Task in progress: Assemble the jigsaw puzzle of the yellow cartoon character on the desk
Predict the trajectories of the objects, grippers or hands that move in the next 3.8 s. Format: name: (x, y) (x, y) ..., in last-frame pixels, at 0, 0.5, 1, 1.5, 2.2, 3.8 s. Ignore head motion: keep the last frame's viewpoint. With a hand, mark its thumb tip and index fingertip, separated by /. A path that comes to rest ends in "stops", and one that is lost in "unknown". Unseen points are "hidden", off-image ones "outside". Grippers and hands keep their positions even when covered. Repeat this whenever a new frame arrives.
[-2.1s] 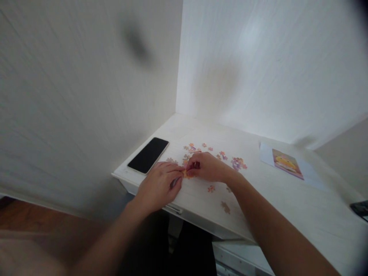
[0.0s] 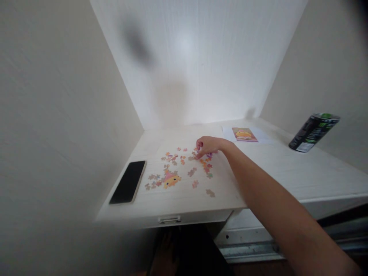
pink-orange puzzle piece: (183, 162) (183, 162) (182, 163) (179, 162) (178, 162) (176, 170)
left hand: (175, 260)/(176, 239) (178, 254)/(178, 233) stops
right hand: (198, 159)/(199, 152) (194, 175)/(190, 171) (189, 166)/(182, 165) (179, 167)/(174, 166) (180, 164)/(176, 166) (179, 170)/(179, 173)

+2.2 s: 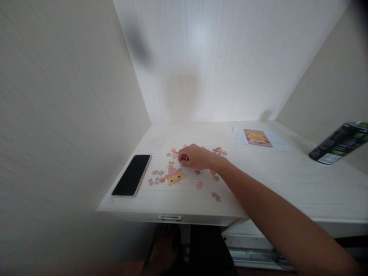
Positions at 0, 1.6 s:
pink-orange puzzle piece: (183, 159) (181, 168)
right hand: (185, 162)/(181, 164) (184, 169)/(184, 171)

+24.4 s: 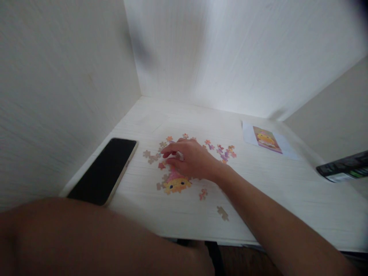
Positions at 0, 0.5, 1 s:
right hand: (168, 160)/(162, 157) (165, 163)/(159, 161) (190, 140)/(191, 136)

